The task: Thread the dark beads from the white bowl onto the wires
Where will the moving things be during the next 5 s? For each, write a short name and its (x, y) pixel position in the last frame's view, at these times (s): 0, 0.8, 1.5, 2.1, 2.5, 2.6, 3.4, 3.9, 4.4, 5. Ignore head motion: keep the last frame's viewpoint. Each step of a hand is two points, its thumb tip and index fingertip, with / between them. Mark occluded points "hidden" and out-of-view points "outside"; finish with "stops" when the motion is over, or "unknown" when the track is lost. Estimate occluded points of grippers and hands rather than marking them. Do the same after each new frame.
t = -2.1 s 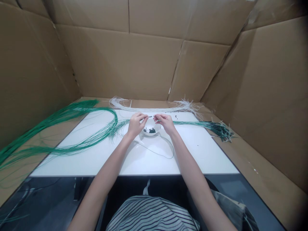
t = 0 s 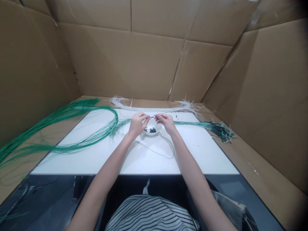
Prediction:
right hand: (158, 115)/(155, 116) (158, 115)/(154, 117) (157, 117)/(154, 116) (157, 117)/(154, 117) (157, 117)/(154, 116) (157, 117)/(154, 116) (157, 118)/(154, 117) (157, 118)/(154, 117) (157, 118)/(154, 117) (155, 121)/(154, 118)

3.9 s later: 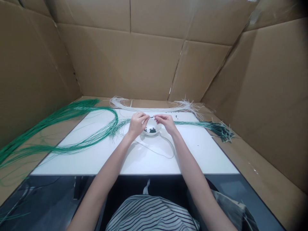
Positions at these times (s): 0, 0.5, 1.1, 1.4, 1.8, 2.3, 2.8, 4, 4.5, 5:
right hand: (157, 118)/(154, 117) (157, 118)/(154, 117) (155, 121)/(154, 118) (156, 119)/(156, 119) (154, 120)/(154, 121) (157, 117)/(157, 118) (153, 120)/(153, 120) (152, 130)/(149, 130) (152, 124)/(151, 123) (155, 121)/(154, 119)

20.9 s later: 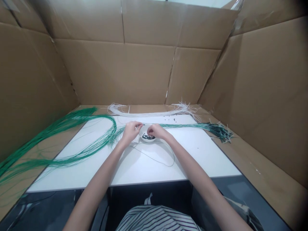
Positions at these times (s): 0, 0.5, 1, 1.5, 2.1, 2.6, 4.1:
right hand: (150, 134)/(147, 136) (150, 127)/(149, 127) (151, 125)/(150, 124) (151, 126)/(150, 124) (150, 126)/(150, 125) (150, 127)/(149, 127) (150, 131)/(148, 130)

